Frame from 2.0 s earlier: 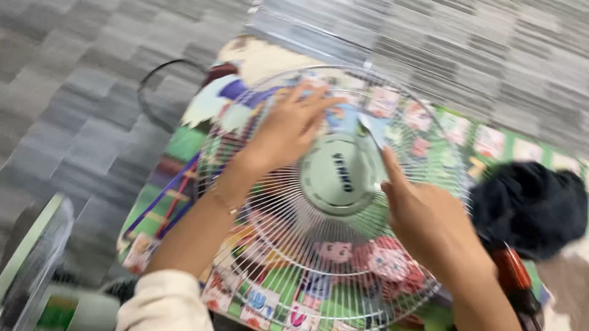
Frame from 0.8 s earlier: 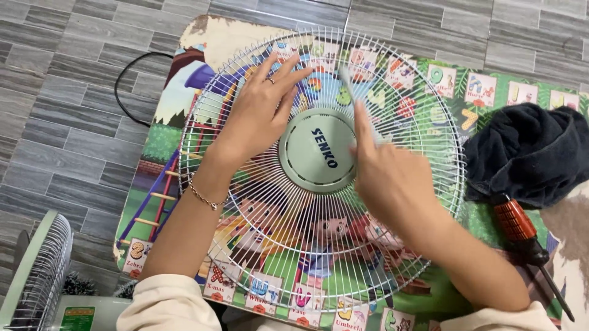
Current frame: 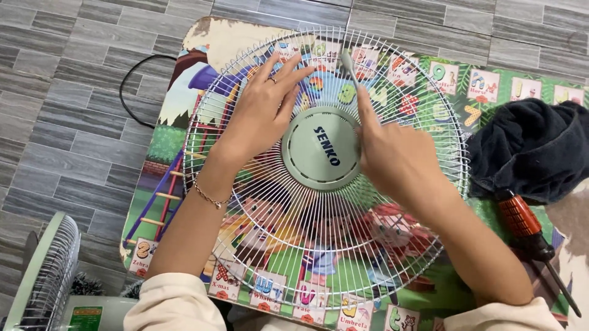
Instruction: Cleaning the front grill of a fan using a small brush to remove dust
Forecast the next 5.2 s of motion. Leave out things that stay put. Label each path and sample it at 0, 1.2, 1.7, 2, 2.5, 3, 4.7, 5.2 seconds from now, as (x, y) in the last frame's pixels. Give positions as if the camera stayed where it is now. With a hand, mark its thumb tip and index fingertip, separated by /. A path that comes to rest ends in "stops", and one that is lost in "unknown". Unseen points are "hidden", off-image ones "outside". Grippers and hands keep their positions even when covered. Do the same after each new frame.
pink and grey toothbrush: (363, 97) (403, 102) (410, 81) (373, 57) (392, 86) (393, 68) hidden hidden
right hand: (357, 133)/(366, 85) (408, 120)/(397, 126) (431, 104)/(411, 82) (420, 62)/(406, 51) (423, 47)/(418, 69) (441, 32)/(417, 58) unknown

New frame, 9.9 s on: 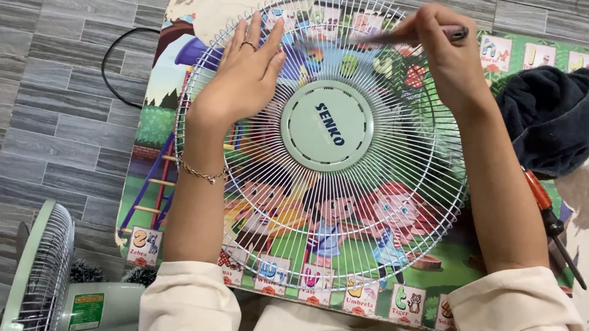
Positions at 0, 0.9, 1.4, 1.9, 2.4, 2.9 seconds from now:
pink and grey toothbrush: (385, 39) (428, 85) (410, 50) (430, 57) (434, 59) (401, 49)
right hand: (418, 15)/(394, 39) (466, 1)/(446, 53) outside/(449, 33) outside/(470, 26) outside/(476, 27) (460, 2)/(429, 34)

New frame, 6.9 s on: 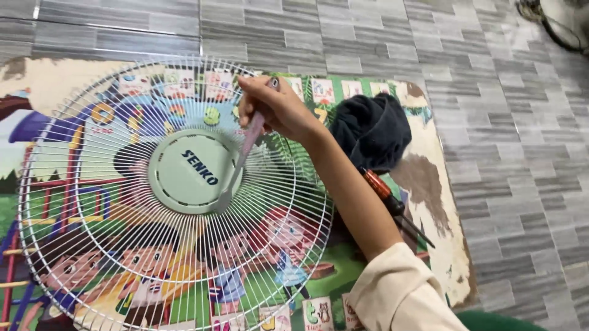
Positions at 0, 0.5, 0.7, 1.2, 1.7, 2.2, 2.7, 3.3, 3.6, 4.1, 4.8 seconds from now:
pink and grey toothbrush: (248, 144) (243, 149) (244, 148) (232, 113) (249, 148) (238, 136) (232, 123) (260, 109) (262, 115) (247, 128) (252, 156)
right hand: (243, 76)/(248, 105) (238, 84)/(242, 113) (242, 81)/(247, 105) (251, 94)/(252, 99) (252, 105)/(256, 124) (253, 100)/(254, 118) (252, 98)/(252, 117) (271, 88)/(272, 107) (269, 86)/(275, 108) (270, 105)/(271, 118) (250, 120)/(260, 138)

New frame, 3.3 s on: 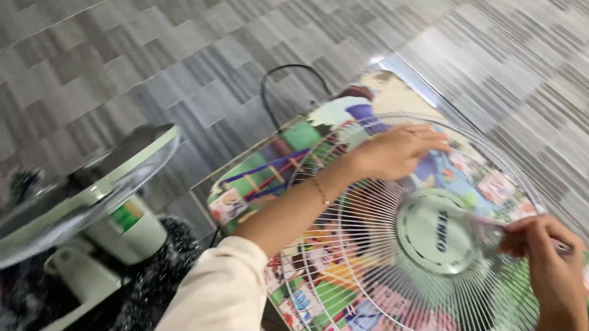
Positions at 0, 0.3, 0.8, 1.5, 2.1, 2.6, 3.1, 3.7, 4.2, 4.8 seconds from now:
pink and grey toothbrush: (497, 227) (495, 233) (469, 229) (467, 254) (465, 223) (474, 246) (477, 220) (475, 219) (481, 223) (469, 243)
right hand: (531, 223)/(514, 237) (533, 221)/(515, 240) (516, 234)/(503, 244) (499, 231)/(489, 250) (512, 219)/(492, 232) (525, 221)/(506, 239) (528, 215)/(509, 229) (517, 218)/(500, 231) (517, 219)/(496, 233) (504, 221)/(487, 230)

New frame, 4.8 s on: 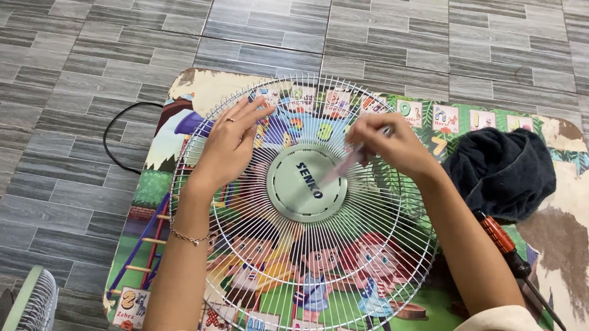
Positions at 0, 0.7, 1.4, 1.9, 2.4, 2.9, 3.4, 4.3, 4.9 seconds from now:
pink and grey toothbrush: (342, 168) (343, 169) (335, 174) (350, 175) (349, 184) (345, 164) (333, 159) (326, 160) (326, 160)
right hand: (351, 132)/(347, 147) (357, 119)/(354, 141) (346, 161)/(354, 154) (348, 136)/(357, 148) (350, 139)/(354, 154) (354, 126)/(351, 143) (357, 122)/(349, 143) (357, 120)/(342, 137) (353, 120)/(339, 138)

